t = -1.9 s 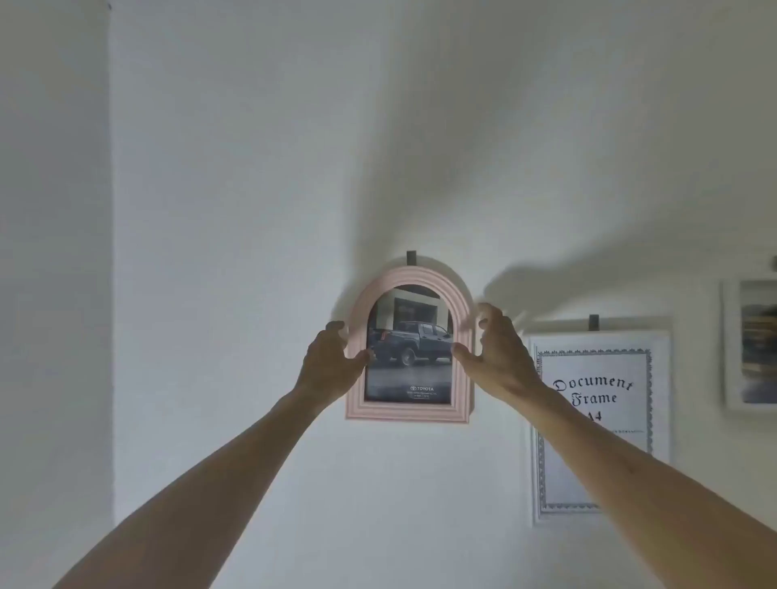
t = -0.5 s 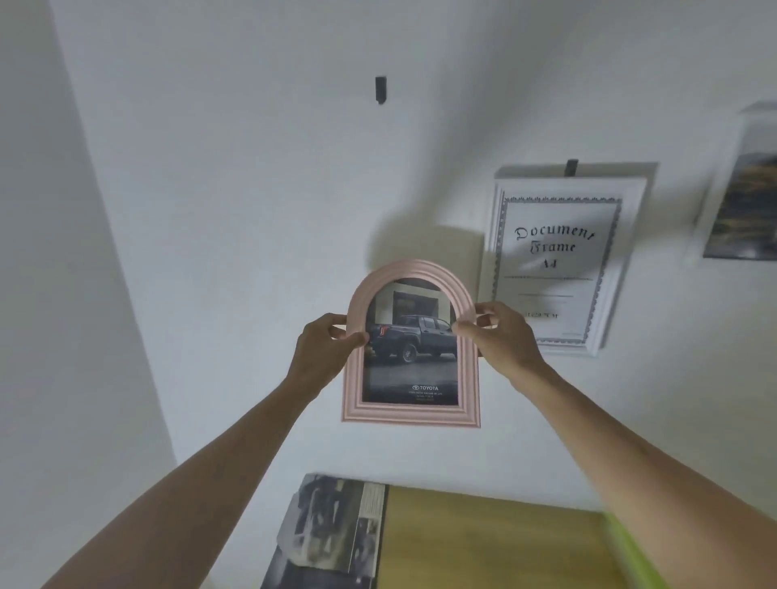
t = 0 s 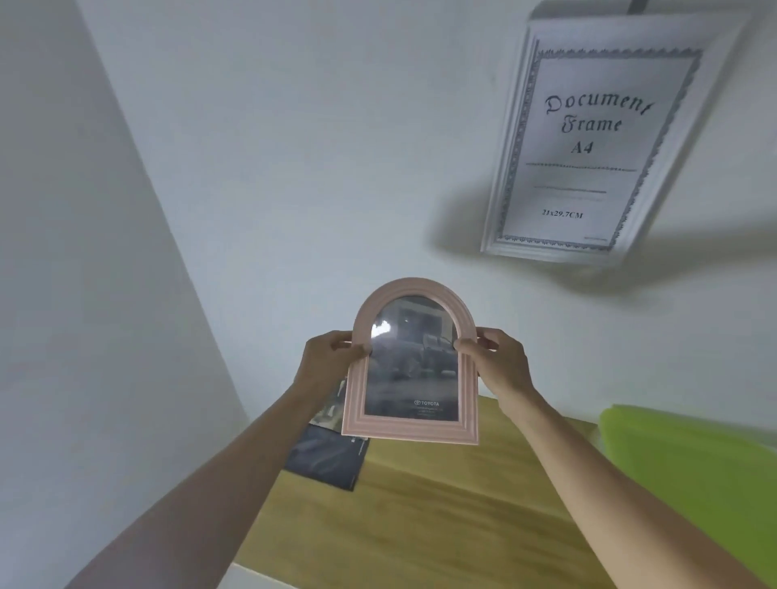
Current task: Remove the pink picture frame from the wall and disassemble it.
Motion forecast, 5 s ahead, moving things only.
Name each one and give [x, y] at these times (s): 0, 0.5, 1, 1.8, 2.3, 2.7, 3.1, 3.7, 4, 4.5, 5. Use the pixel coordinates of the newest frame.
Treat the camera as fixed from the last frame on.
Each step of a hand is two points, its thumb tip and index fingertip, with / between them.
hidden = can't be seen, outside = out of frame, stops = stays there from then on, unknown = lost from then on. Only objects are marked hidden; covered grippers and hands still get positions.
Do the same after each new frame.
pink arched picture frame: [412, 362] [411, 384] [401, 386] [373, 388] [368, 391] [362, 399] [373, 394] [388, 393] [394, 410] [409, 439] [410, 441]
brown arched backing board: hidden hidden hidden [369, 389] [364, 390] [358, 398] [374, 395] [398, 392] [405, 410] [449, 451] [533, 479]
arched dark pickup picture with plain back: [412, 358] [412, 382] hidden hidden hidden hidden hidden hidden hidden [384, 427] [411, 435]
left hand: [369, 348]/[366, 339] [374, 377]/[367, 367] [399, 381]/[393, 378] [340, 358]/[340, 340] [331, 375]/[330, 359] [333, 375]/[334, 359] [342, 378]/[340, 365] [349, 395]/[352, 358] [349, 411]/[352, 376] [373, 442]/[370, 408] [376, 445]/[366, 411]
right hand: [459, 341]/[466, 333] [450, 368]/[468, 349] [395, 328]/[409, 336] [435, 349]/[417, 334] [403, 347]/[394, 316] [402, 345]/[400, 333] [410, 343]/[415, 334] [436, 404]/[438, 401] [441, 414]/[449, 412] [494, 481]/[498, 446] [580, 504]/[587, 475]

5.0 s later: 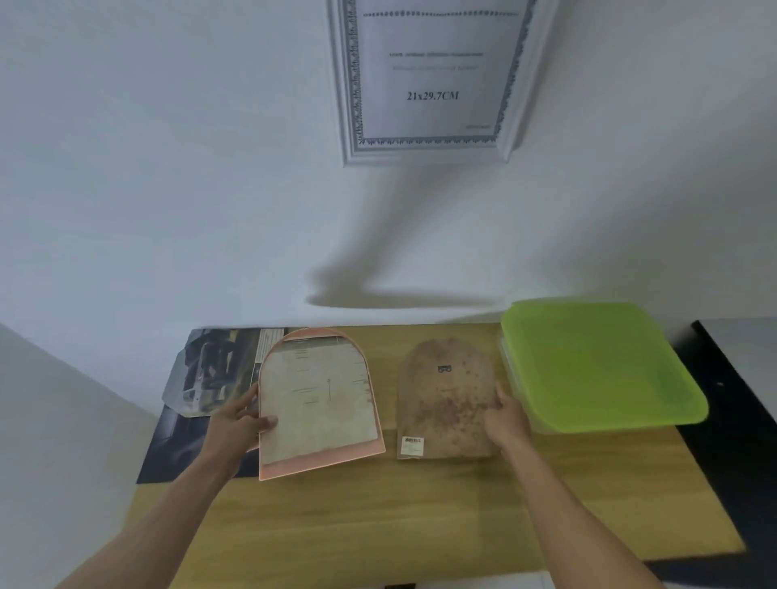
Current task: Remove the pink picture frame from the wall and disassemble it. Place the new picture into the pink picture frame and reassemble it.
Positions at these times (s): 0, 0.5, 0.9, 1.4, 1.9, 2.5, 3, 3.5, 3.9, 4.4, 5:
pink arched picture frame: [318, 403] [351, 407] [353, 403] [337, 410] stops
brown arched backing board: [449, 401] [454, 397] [468, 395] stops
arched dark pickup picture with plain back: [317, 398] [342, 406] [345, 401] [339, 407] [344, 411] [348, 408] [353, 407] [394, 430] [474, 469] [548, 498] [551, 496]
left hand: [276, 426]/[258, 388] [314, 431]/[291, 397] [316, 427]/[295, 393] [295, 431]/[298, 405] [310, 434]/[287, 420] [302, 435]/[293, 419] [282, 425]/[280, 408] [336, 450]/[333, 430] [447, 496]/[443, 463] [543, 532]/[527, 492] [586, 535]/[560, 487]
right hand: [493, 413]/[497, 382] [453, 413]/[458, 386] [431, 395]/[432, 375] [388, 417]/[383, 404] [370, 431]/[378, 412] [358, 419]/[369, 409] [373, 410]/[373, 409] [432, 443]/[431, 427] [541, 490]/[539, 473] [634, 515]/[629, 502] [625, 520]/[624, 493]

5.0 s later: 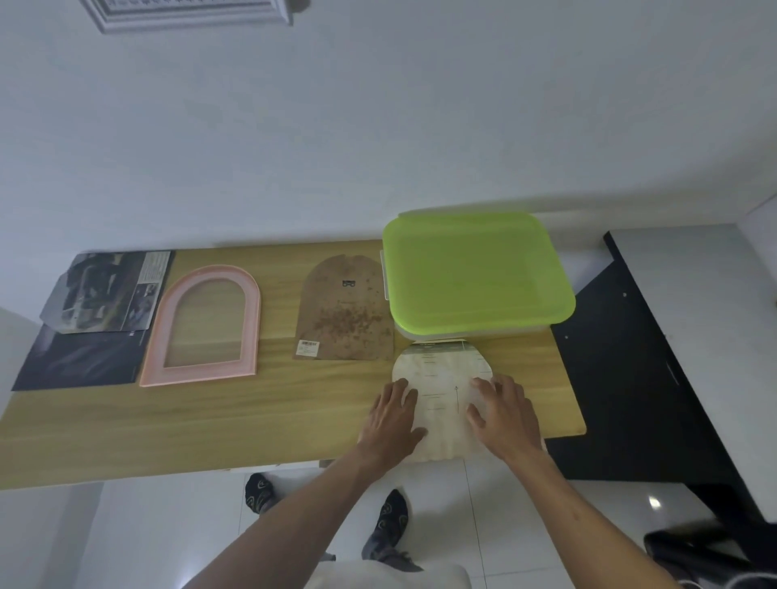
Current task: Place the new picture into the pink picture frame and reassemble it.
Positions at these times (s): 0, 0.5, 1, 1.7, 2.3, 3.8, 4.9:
arched dark pickup picture with plain back: [443, 403] [443, 402] [454, 390] stops
arched white pickup brochure cutout: [106, 291] [106, 291] [106, 291] [109, 294] [120, 295] [173, 263] [222, 328]
left hand: [425, 424]/[413, 385] [413, 411]/[400, 378] [294, 366]/[281, 339] [86, 328]/[78, 301] [86, 329]/[87, 308] [94, 277]/[85, 254] [158, 332]/[158, 318]
right hand: [473, 413]/[479, 390] [460, 405]/[469, 380] [324, 369]/[333, 345] [99, 326]/[114, 304] [112, 322]/[125, 324] [183, 261]/[189, 241] [228, 327]/[248, 303]

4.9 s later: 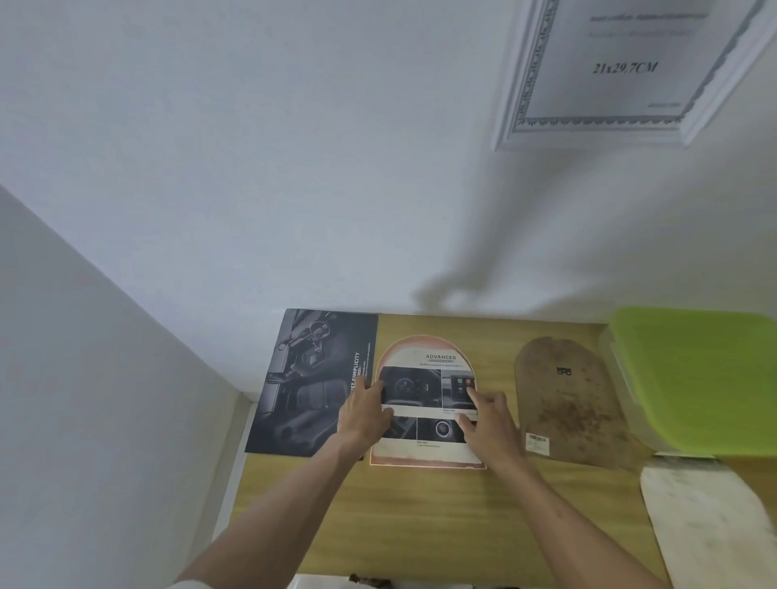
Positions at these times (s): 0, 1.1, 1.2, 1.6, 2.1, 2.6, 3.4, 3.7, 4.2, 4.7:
brown arched backing board: [571, 403] [571, 403] [571, 403] [569, 401] [550, 401] [449, 390] [427, 405] [426, 409] stops
left hand: [391, 408]/[385, 391] [427, 398]/[422, 381] [469, 401]/[464, 384] [545, 434]/[528, 421] [514, 427]/[512, 414] [410, 431]/[400, 406] [382, 443]/[375, 433] [378, 443]/[374, 432] [384, 413]/[399, 366] [396, 402]/[415, 355]
right hand: [461, 412]/[473, 384] [514, 416]/[527, 397] [552, 426]/[567, 407] [614, 454]/[632, 434] [608, 443]/[611, 430] [497, 436]/[507, 410] [474, 454]/[480, 436] [473, 452]/[479, 437] [470, 450]/[460, 368] [470, 450]/[438, 361]

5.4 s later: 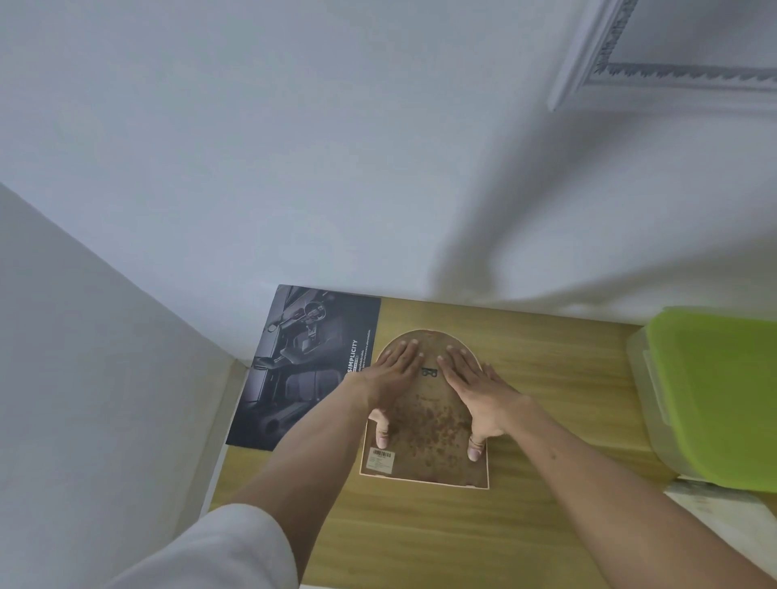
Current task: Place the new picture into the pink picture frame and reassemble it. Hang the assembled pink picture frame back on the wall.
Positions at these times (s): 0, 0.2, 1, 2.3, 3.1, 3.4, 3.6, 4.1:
pink arched picture frame: [426, 410] [426, 410] [428, 416] [542, 335] hidden hidden hidden hidden
left hand: [387, 438]/[418, 345] [385, 442]/[419, 347] [384, 389]/[385, 372] [757, 402]/outside unknown
right hand: [472, 458]/[444, 351] [472, 457]/[444, 352] [480, 420]/[481, 405] outside unknown

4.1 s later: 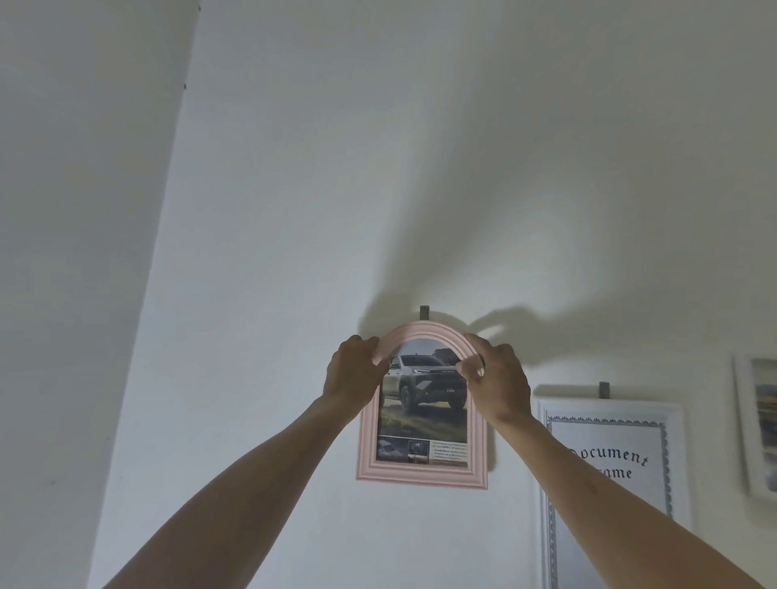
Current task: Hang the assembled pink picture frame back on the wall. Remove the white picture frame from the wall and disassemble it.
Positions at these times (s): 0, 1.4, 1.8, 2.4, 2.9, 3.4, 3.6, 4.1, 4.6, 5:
arched white pickup brochure cutout: [424, 402] [407, 405] [407, 405] [407, 405] [407, 405] [407, 405] [407, 405] [407, 405] hidden hidden
white A4 document frame: [612, 500] [612, 500] [612, 500] [615, 498] [580, 580] outside outside outside outside outside
left hand: [385, 357]/[380, 361] [488, 377]/[474, 356] [557, 430]/[531, 413] [556, 497]/[548, 472] [519, 581]/[506, 554] outside outside outside outside outside
right hand: [469, 363]/[464, 336] [555, 368]/[569, 347] [667, 423]/[694, 400] [683, 480]/[681, 459] [653, 549]/[648, 523] outside outside outside outside outside

